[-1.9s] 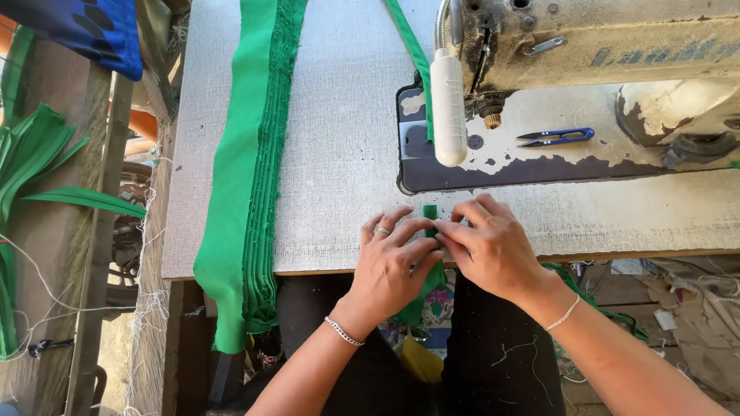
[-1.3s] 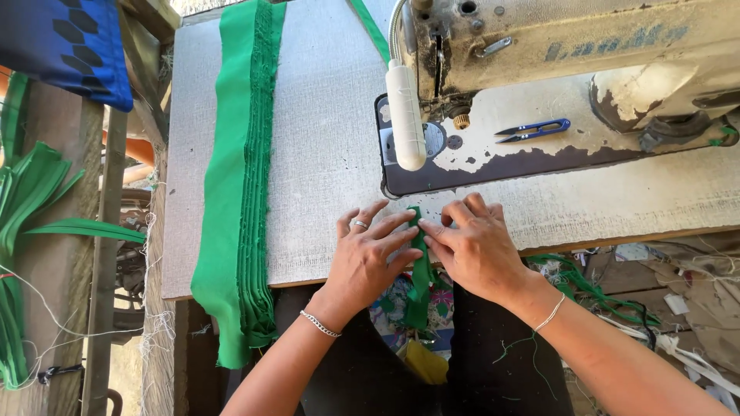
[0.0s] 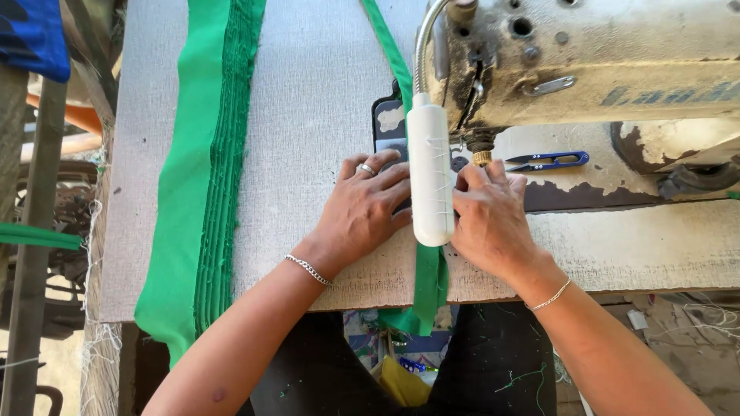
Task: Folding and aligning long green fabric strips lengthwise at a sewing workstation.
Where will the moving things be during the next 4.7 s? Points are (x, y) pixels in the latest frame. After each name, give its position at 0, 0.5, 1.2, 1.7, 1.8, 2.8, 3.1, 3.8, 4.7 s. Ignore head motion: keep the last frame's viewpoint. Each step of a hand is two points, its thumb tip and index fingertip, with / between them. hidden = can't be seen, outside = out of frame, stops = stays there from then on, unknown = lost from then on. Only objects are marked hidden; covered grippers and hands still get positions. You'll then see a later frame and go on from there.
green fabric strip: (429, 275) (424, 254) (425, 258) (432, 343) (432, 348) (431, 315) (427, 318) (426, 346) (424, 327)
left hand: (413, 210)/(415, 187) (425, 203)/(418, 169) (425, 369)/(411, 327) outside outside outside outside outside outside
right hand: (447, 209)/(452, 209) (435, 206)/(452, 191) (417, 317)/(406, 302) outside outside outside (471, 414)/outside outside outside

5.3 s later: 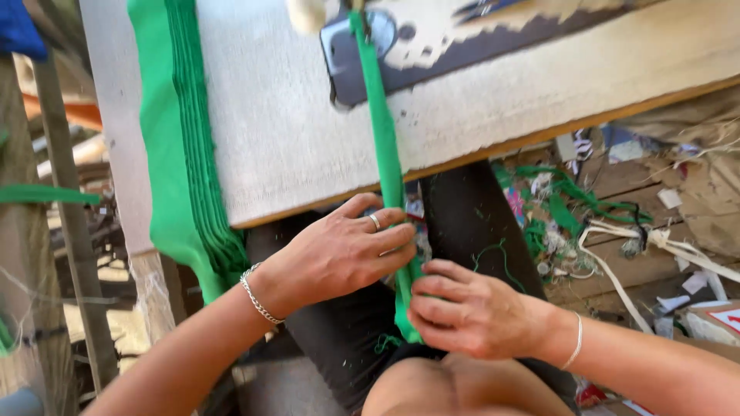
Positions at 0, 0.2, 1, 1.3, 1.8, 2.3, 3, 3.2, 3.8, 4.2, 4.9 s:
green fabric strip: (391, 185) (389, 166) (401, 184) (398, 173) (404, 181) (404, 186) (403, 180) (405, 189) (407, 190) (402, 169) (394, 180)
left hand: (400, 250)/(404, 250) (400, 233)/(403, 232) (390, 165)/(396, 146) (423, 266)/(411, 264) (398, 141)/(397, 125) (375, 151)/(376, 129) (420, 268)/(434, 250) (433, 265)/(434, 253) (394, 97)/(390, 75) (432, 256)/(429, 215) (386, 132)/(384, 104)
right hand: (416, 325)/(415, 320) (426, 315)/(427, 313) (431, 315)/(434, 312) (435, 314)/(436, 312) (434, 310)/(432, 308) (435, 317)/(431, 311) (433, 316)/(436, 313) (433, 321)/(434, 318) (432, 316)/(437, 316) (433, 316)/(430, 311) (413, 306)/(413, 303)

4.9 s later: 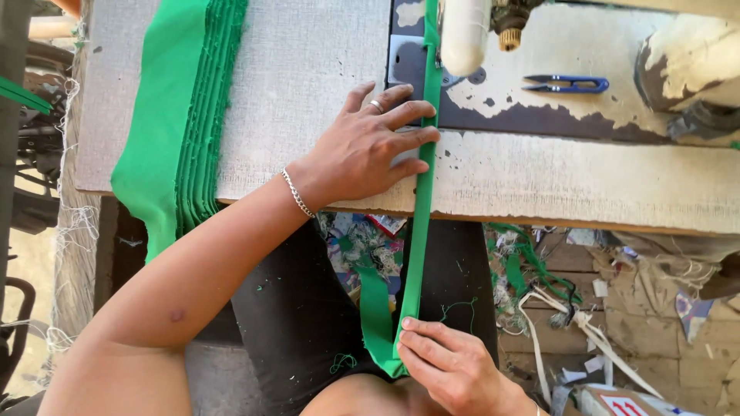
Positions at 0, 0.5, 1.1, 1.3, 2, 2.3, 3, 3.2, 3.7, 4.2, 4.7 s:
green fabric strip: (421, 220) (421, 219) (425, 225) (426, 225) (426, 177) (420, 209) (424, 140) (417, 156) (420, 138) (422, 138) (418, 188)
narrow sewn green fabric strap: (431, 14) hidden hidden hidden hidden hidden outside (341, 41) (299, 8) outside outside
left hand: (428, 167)/(436, 138) (438, 45)/(420, 47) (415, 87)/(417, 74) (412, 85)/(412, 73) (378, 78)/(375, 72) (383, 79)/(380, 74) (345, 76)/(337, 75) (334, 174)/(327, 162) (298, 161)/(284, 150) outside (391, 276)/(385, 281)
right hand: (401, 356)/(399, 350) (406, 351)/(399, 339) (418, 338)/(411, 331) (413, 340)/(409, 331) (431, 240)/(424, 233) (432, 200)/(436, 199) (445, 113)/(421, 107) (438, 118)/(425, 122) (448, 185)/(436, 177) (391, 250)/(385, 237) (387, 331)/(380, 327)

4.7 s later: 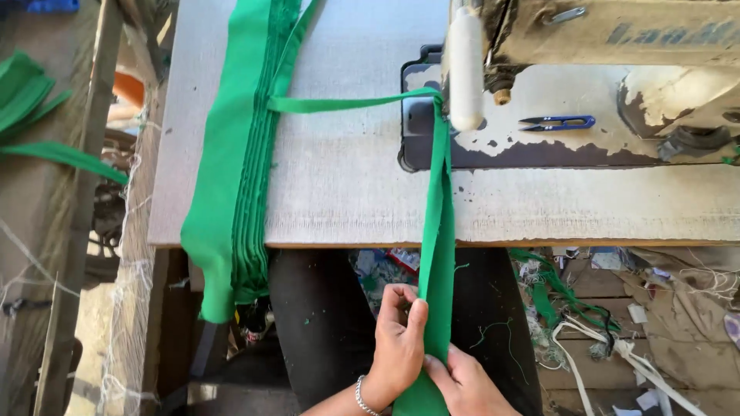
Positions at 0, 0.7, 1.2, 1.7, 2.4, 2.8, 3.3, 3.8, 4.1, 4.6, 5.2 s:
green fabric strip: (439, 220) (440, 234) (437, 242) (433, 249) (438, 240) (438, 238) (446, 238) (459, 206) (451, 219) (453, 211) (457, 225)
left hand: (423, 300)/(417, 306) (435, 312)/(429, 312) (429, 326)/(424, 333) (423, 332)/(417, 343) (428, 338)/(431, 334) (432, 347)/(436, 328) (439, 349)/(442, 347) (446, 276)/(445, 275) (440, 250)/(442, 240) (449, 205)/(437, 199) (460, 173)/(463, 148)
right hand: (423, 357)/(415, 356) (446, 324)/(434, 316) (441, 338)/(437, 335) (441, 339)/(432, 337) (437, 343)/(434, 347) (439, 345)/(433, 350) (444, 349)/(437, 337) (459, 350)/(460, 351) (462, 348)/(466, 358) (459, 348)/(463, 355) (460, 356)/(453, 350)

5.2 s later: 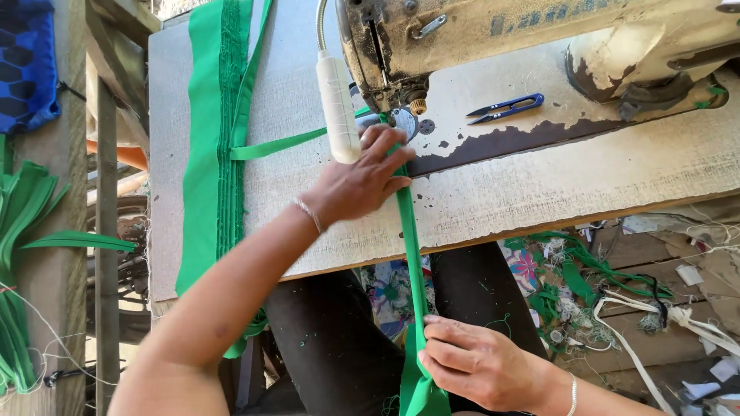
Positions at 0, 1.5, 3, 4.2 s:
left hand: (410, 183)/(408, 159) (409, 172)/(383, 141) (419, 335)/(433, 297) (379, 96)/(372, 86)

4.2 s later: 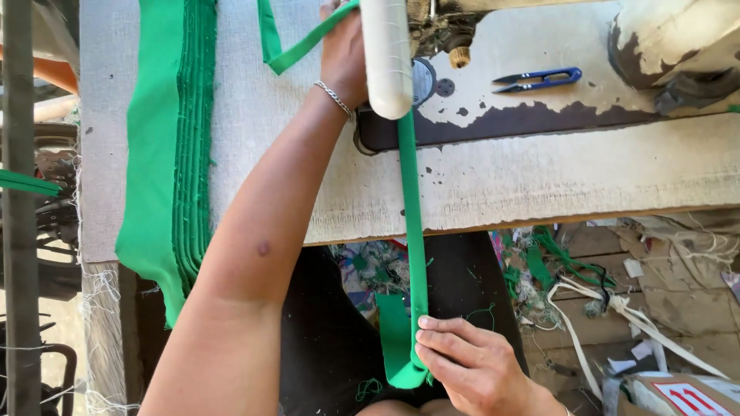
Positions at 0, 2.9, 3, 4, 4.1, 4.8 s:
green fabric strip: (414, 225) (395, 171) (384, 165) (418, 205) (418, 201) (417, 219)
left hand: (396, 40)/(390, 25) outside (369, 110)/(369, 137) (430, 358)/(410, 340) (425, 360)/(422, 350) (415, 336)/(411, 341)
right hand: (419, 354)/(418, 348) (420, 171)/(396, 128) (403, 209)/(412, 143) (437, 317)/(426, 323) (434, 323)/(422, 320) (429, 337)/(434, 341)

